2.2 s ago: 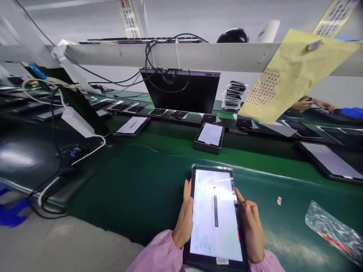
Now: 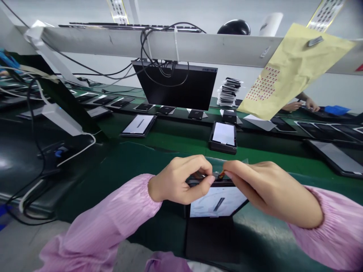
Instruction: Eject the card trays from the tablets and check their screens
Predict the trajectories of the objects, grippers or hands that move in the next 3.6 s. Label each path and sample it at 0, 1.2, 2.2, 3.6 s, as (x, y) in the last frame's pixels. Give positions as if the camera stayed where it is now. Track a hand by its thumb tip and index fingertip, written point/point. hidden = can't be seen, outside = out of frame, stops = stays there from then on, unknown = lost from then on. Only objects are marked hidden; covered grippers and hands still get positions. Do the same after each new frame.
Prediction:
small thin orange-tipped card tool: (222, 175) (220, 170) (221, 172) (215, 169)
left hand: (210, 178)/(211, 180) (207, 170)/(208, 173) stops
right hand: (235, 174)/(226, 178) (248, 189)/(279, 171) (239, 183)/(284, 162) (221, 172)/(222, 177)

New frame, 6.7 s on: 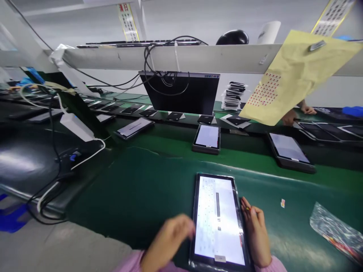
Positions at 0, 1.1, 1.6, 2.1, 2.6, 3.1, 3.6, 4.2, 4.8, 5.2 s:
black tablet with lit screen: (218, 219) (237, 214) (259, 238) (261, 241) (245, 243) (229, 237) (224, 231) (228, 220) (237, 216) (236, 217)
small thin orange-tipped card tool: hidden hidden hidden hidden (274, 213) (240, 208) (236, 200) (231, 191) (232, 183) (233, 187)
left hand: (192, 210)/(197, 214) (233, 209)/(233, 186) (236, 227)/(249, 227) (245, 238)/(250, 229) (261, 226)/(247, 219) (226, 209)/(229, 211) (224, 207)/(224, 211) (224, 187)/(222, 191) (222, 179)/(220, 183) (222, 183)/(219, 189)
right hand: (250, 207)/(247, 210) (288, 237)/(280, 240) unknown

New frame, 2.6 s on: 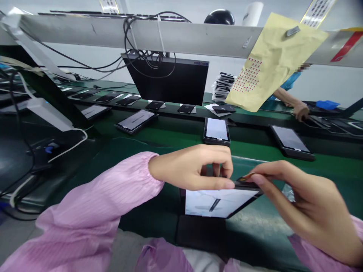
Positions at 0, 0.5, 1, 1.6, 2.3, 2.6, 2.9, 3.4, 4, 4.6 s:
black tablet with lit screen: (218, 201) (203, 197) (200, 193) (204, 187) (217, 185) (215, 186) (216, 187) (216, 188) (213, 188) (209, 191)
small thin orange-tipped card tool: (245, 178) (218, 177) (215, 171) (212, 165) (213, 159) (213, 162) (214, 163) (214, 164) (213, 166) hidden
left hand: (234, 189)/(223, 185) (205, 179)/(208, 180) (204, 178)/(204, 181) (205, 162)/(203, 166) (204, 156)/(202, 160) (204, 160)/(201, 165) (205, 160)/(202, 166) (205, 161)/(202, 166) (201, 169)/(201, 172) (201, 167)/(200, 171)
right hand: (258, 181)/(252, 180) (228, 180)/(225, 184) (226, 183)/(225, 193) (257, 178)/(266, 155) (234, 178)/(270, 155) (234, 179)/(267, 155) (235, 179)/(267, 156) (234, 180)/(265, 157) (219, 170)/(219, 170) (215, 168)/(219, 174)

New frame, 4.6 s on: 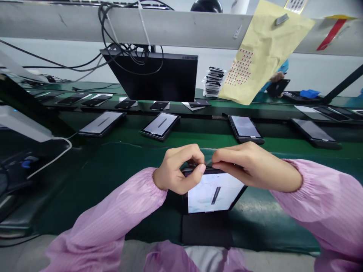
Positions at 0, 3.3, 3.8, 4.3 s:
black tablet with lit screen: (214, 192) (226, 125) stops
black tablet with lit screen: (161, 125) (210, 201) (217, 182) (227, 189)
small thin orange-tipped card tool: hidden (229, 181) (230, 193) (233, 211)
left hand: (202, 167)/(201, 170) (192, 187)/(182, 174) (179, 189)/(175, 153) (218, 176)/(229, 171)
right hand: (216, 166)/(221, 172) (233, 180)/(231, 184) (258, 184)/(256, 185) (238, 215)/(233, 220)

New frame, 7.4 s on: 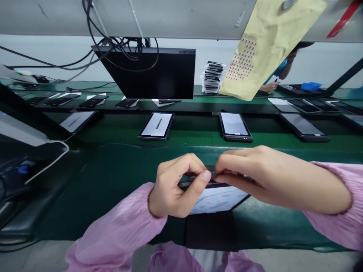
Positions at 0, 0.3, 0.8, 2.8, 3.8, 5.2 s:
black tablet with lit screen: (214, 197) (213, 197) (215, 197) (177, 118) (222, 122) (222, 122)
black tablet with lit screen: (157, 125) (157, 125) (157, 125) (201, 174) (206, 190) (231, 189)
small thin orange-tipped card tool: hidden hidden hidden hidden (227, 175) (251, 208)
left hand: (206, 175)/(204, 182) (205, 172)/(205, 183) (205, 173)/(203, 184) (165, 115)/(168, 116) (192, 224)/(195, 245) (231, 168)/(230, 160)
right hand: (217, 174)/(226, 182) (219, 177)/(230, 189) (218, 181)/(224, 184) (211, 194)/(205, 193) (232, 175)/(230, 177) (250, 206)/(248, 213)

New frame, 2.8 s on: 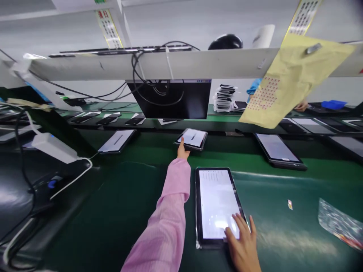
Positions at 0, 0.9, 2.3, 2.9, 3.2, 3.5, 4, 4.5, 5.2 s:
black tablet with lit screen: (192, 138) (247, 152) stops
black tablet with lit screen: (219, 204) (227, 227) (267, 241) (281, 250) (288, 257) (298, 269) (282, 269) (270, 256) (273, 256)
small thin orange-tipped card tool: hidden (250, 208) (292, 266) outside outside outside outside hidden hidden
left hand: (181, 135)/(183, 136) outside (270, 218)/(264, 203) (287, 216)/(283, 222) (287, 217)/(290, 224) (284, 235)/(296, 251) (263, 238)/(285, 253) (264, 238)/(284, 249) (262, 236)/(281, 247)
right hand: (232, 232)/(225, 230) (257, 209)/(253, 210) (291, 263)/outside outside outside outside outside (308, 253)/(295, 251) (297, 240)/(299, 262)

